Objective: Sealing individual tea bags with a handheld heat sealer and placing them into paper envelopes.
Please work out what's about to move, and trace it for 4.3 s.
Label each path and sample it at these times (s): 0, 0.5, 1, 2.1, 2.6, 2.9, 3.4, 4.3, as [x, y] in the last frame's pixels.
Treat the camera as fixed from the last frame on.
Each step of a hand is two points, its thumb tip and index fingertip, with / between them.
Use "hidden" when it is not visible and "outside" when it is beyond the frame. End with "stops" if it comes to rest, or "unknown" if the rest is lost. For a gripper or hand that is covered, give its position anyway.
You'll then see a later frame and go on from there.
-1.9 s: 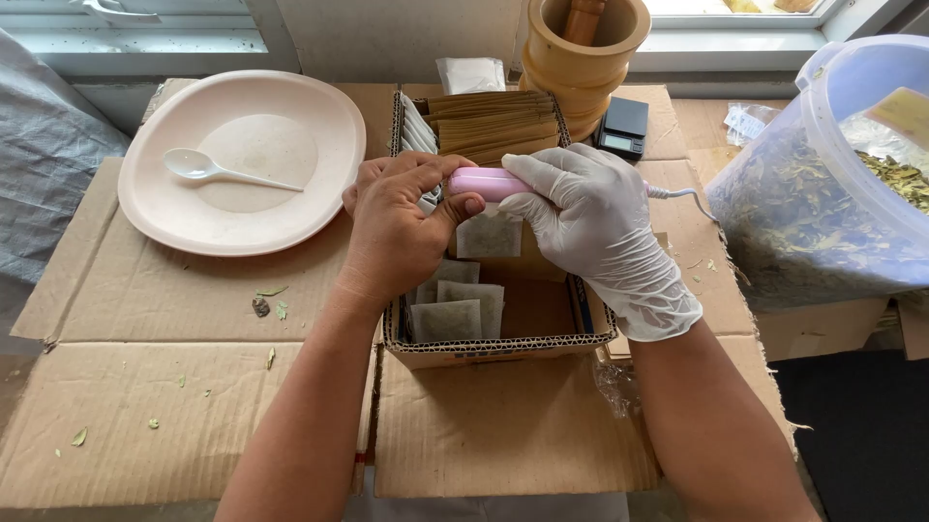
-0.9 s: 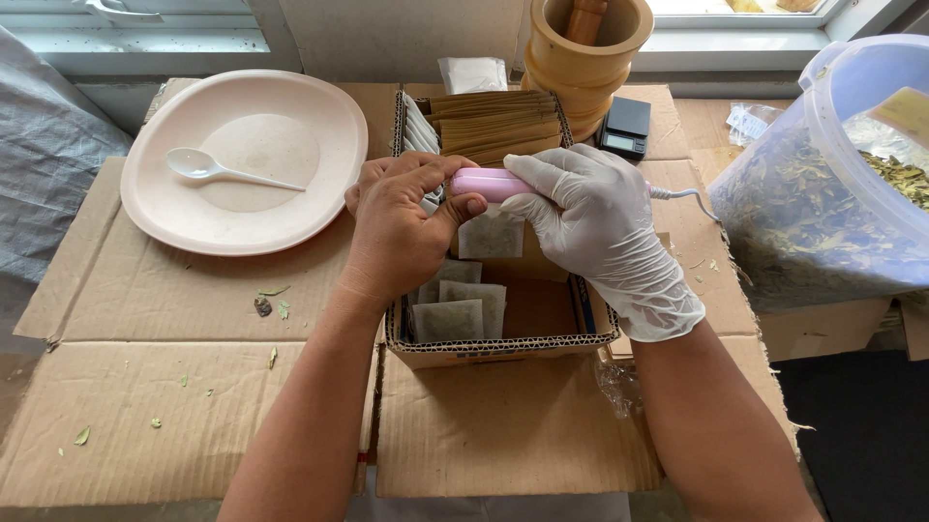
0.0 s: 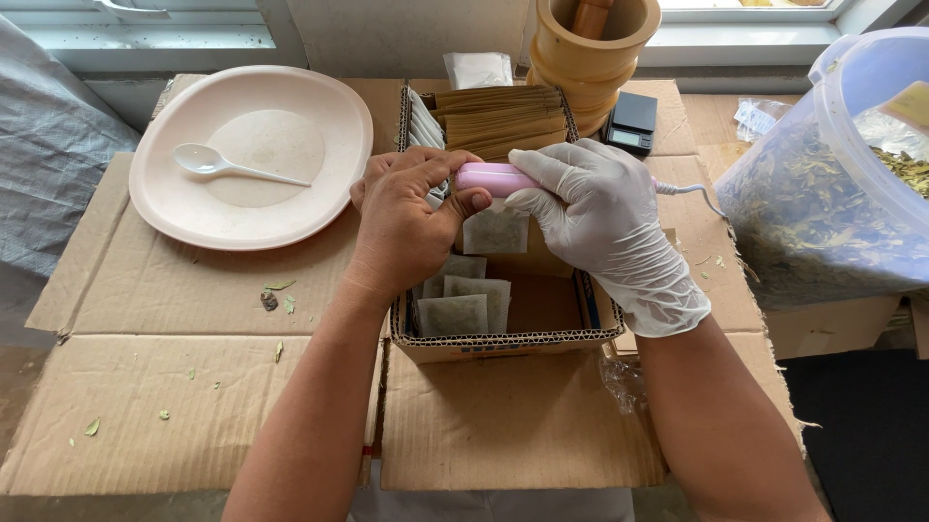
pink handheld heat sealer: [507, 177] [506, 179] [508, 179] [522, 187] [524, 186] [521, 188] stops
left hand: [494, 191]/[482, 162] [490, 191]/[478, 164] [496, 195]/[479, 160] [485, 204]/[451, 156] [489, 204]/[454, 161] [489, 204]/[457, 161] [500, 219]/[476, 166] [500, 197]/[490, 179]

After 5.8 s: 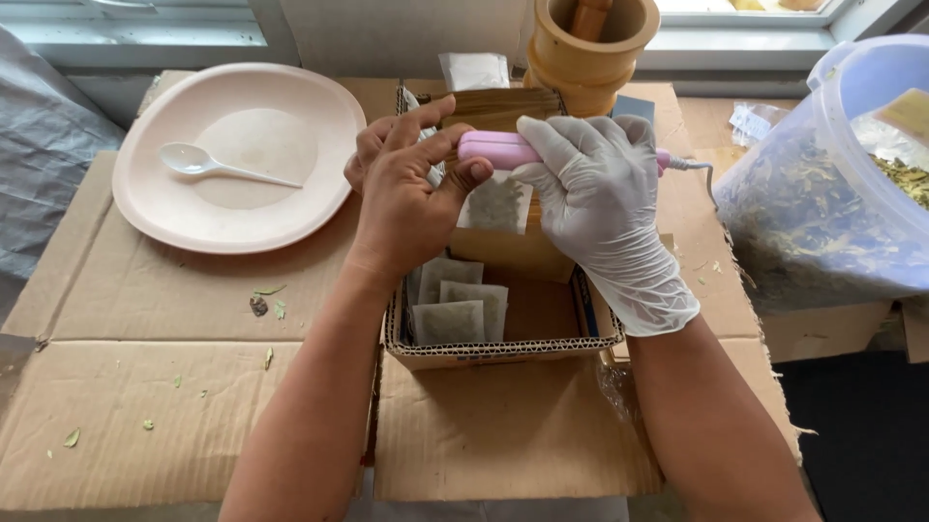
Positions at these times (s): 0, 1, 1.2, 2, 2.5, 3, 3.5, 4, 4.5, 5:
pink handheld heat sealer: [515, 149] [535, 150] stops
right hand: [527, 157]/[523, 124] [534, 156]/[561, 134] [533, 158]/[558, 140] [531, 160]/[555, 146] stops

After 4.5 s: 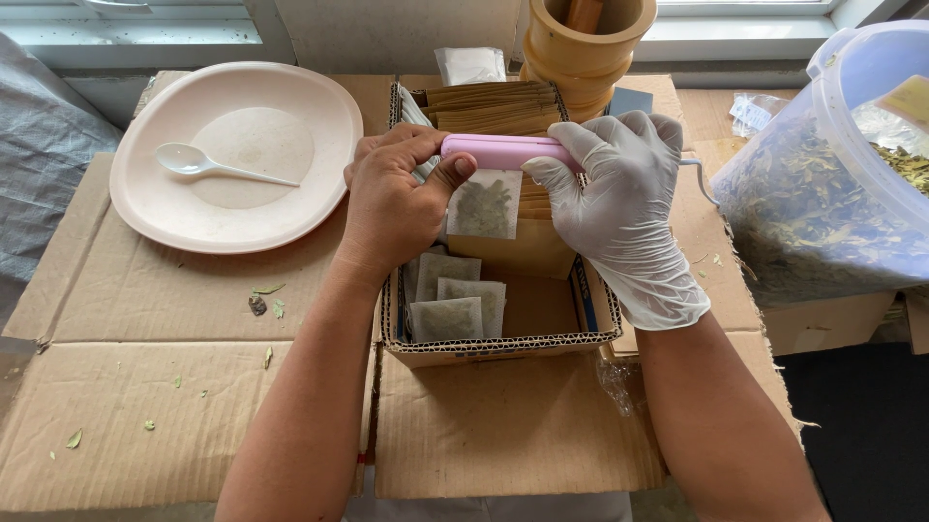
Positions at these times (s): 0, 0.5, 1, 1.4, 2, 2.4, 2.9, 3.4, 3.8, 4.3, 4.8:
pink handheld heat sealer: [531, 151] [531, 151] [531, 151] [530, 152] [531, 152] [531, 151] [538, 156] [548, 167] [555, 184] [565, 197] [573, 178]
white tea bag with string: [485, 203] [484, 203] [484, 204] [484, 204] [484, 204] [486, 203] [491, 206] [504, 216] [512, 231] [530, 250] [530, 250]
left hand: [471, 157]/[468, 143] [471, 158]/[468, 144] [471, 157]/[467, 141] [471, 158]/[468, 144] [471, 158]/[468, 144] [471, 159]/[468, 146] [477, 165]/[469, 153] [491, 187]/[485, 173] [504, 203]/[481, 201] [520, 250]/[493, 195] [519, 212]/[501, 169]
right hand: [526, 155]/[554, 148] [528, 154]/[550, 146] [525, 154]/[548, 145] [525, 155]/[550, 147] [524, 155]/[550, 146] [526, 156]/[551, 149] [533, 162]/[555, 149] [546, 175]/[565, 149] [555, 190]/[559, 170] [567, 203]/[570, 177] [575, 188]/[578, 154]

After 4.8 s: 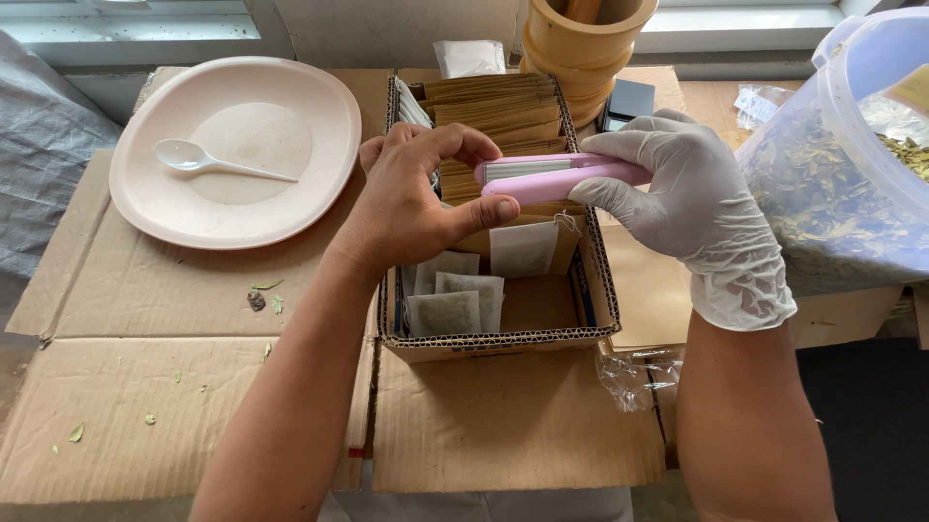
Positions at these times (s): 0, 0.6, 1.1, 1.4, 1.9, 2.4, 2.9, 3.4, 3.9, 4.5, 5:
pink handheld heat sealer: [572, 175] [715, 134] [691, 157] [681, 171] [707, 194] [712, 178] [698, 185] stops
brown paper envelope: [646, 287] [646, 287] [646, 287] [646, 287] [646, 287] [646, 287] [646, 287] [635, 276] [623, 248] [628, 242] [634, 237]
left hand: [517, 211]/[498, 167] [655, 153]/[610, 124] [596, 157]/[583, 149] [609, 158]/[604, 159] [636, 233]/[616, 201] [616, 259]/[607, 205] [619, 278]/[612, 220] [621, 226]/[615, 203] [610, 205]/[616, 172] [602, 190]/[606, 168] [601, 161]/[606, 169]
right hand: [574, 186]/[577, 151] [676, 149]/[677, 119] [644, 180]/[668, 148] [632, 198]/[663, 164] [660, 178]/[653, 172] [655, 237]/[650, 216] [641, 226]/[648, 213] [640, 226]/[637, 214] [617, 205]/[621, 171] [642, 193]/[634, 165] [650, 174]/[636, 154]

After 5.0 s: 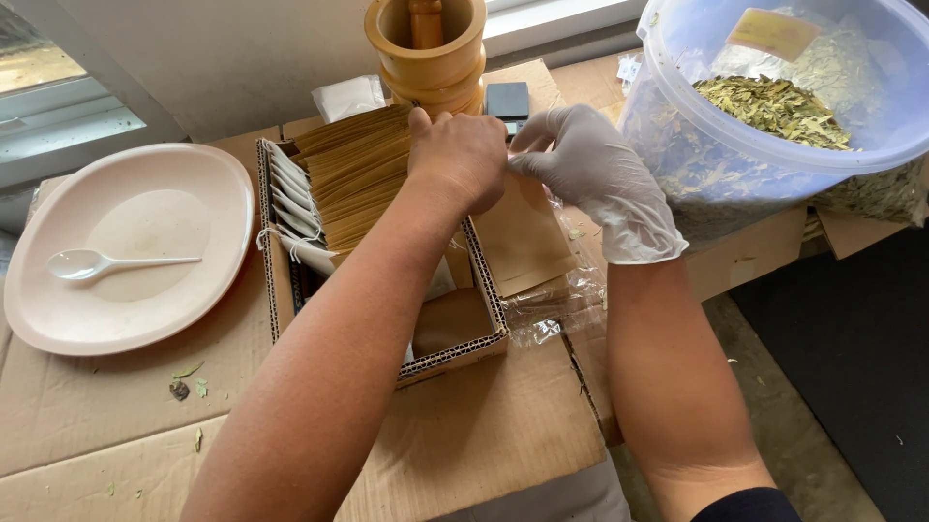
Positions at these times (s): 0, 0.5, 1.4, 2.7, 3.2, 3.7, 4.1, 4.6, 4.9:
brown paper envelope: [520, 232] [515, 174] [366, 224] [337, 214] [346, 229] [348, 234] [350, 237] [356, 240] [360, 245]
left hand: [478, 166]/[486, 172] [463, 149]/[478, 144] [352, 225]/[350, 212] [402, 252]/[285, 152] [413, 270]/[305, 166] [403, 269]/[366, 201] [399, 269]/[356, 194] [400, 278]/[363, 199] [402, 270]/[361, 199]
right hand: [516, 170]/[502, 153] [511, 155]/[534, 91] [406, 171]/[407, 116] [367, 207]/[375, 148] [368, 216]/[378, 156] [364, 215]/[382, 158] [375, 213]/[366, 144] [376, 215]/[366, 144] [369, 229]/[337, 169]

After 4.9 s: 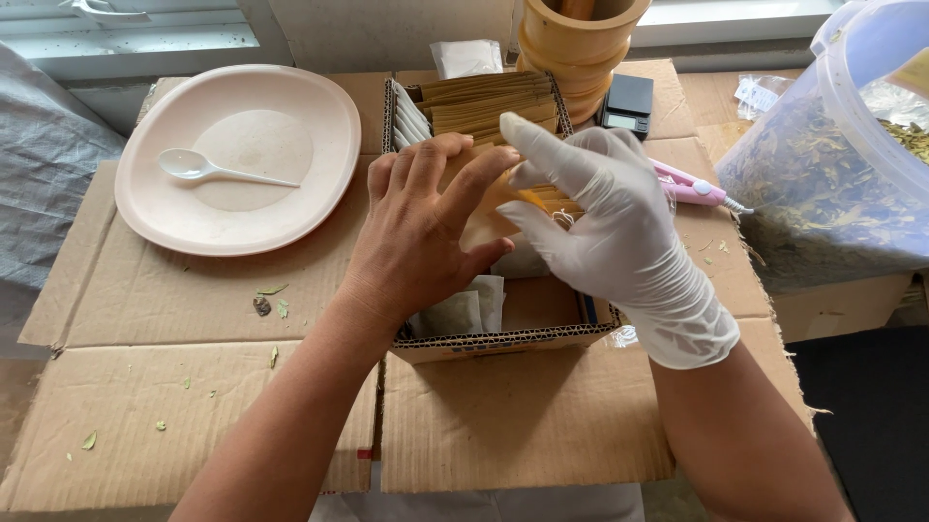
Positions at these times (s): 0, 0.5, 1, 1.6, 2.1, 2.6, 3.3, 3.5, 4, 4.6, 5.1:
brown paper envelope: [491, 206] [491, 192] stops
left hand: [516, 241]/[505, 159] [508, 258]/[475, 122] [501, 248]/[471, 139] [500, 255]/[476, 142] [500, 253]/[478, 144] [493, 242]/[474, 146] [490, 239]/[468, 144] [486, 241]/[471, 147] [482, 236]/[469, 142] [505, 237]/[461, 108] [511, 245]/[467, 114]
right hand: [509, 191]/[515, 120] [520, 173]/[553, 89] [522, 167]/[533, 106] [521, 172]/[543, 92] [518, 190]/[541, 86] [527, 173]/[551, 84] [519, 187]/[535, 93] [516, 184]/[535, 97] [521, 185]/[533, 101] [539, 173]/[540, 100] [530, 184]/[537, 110]

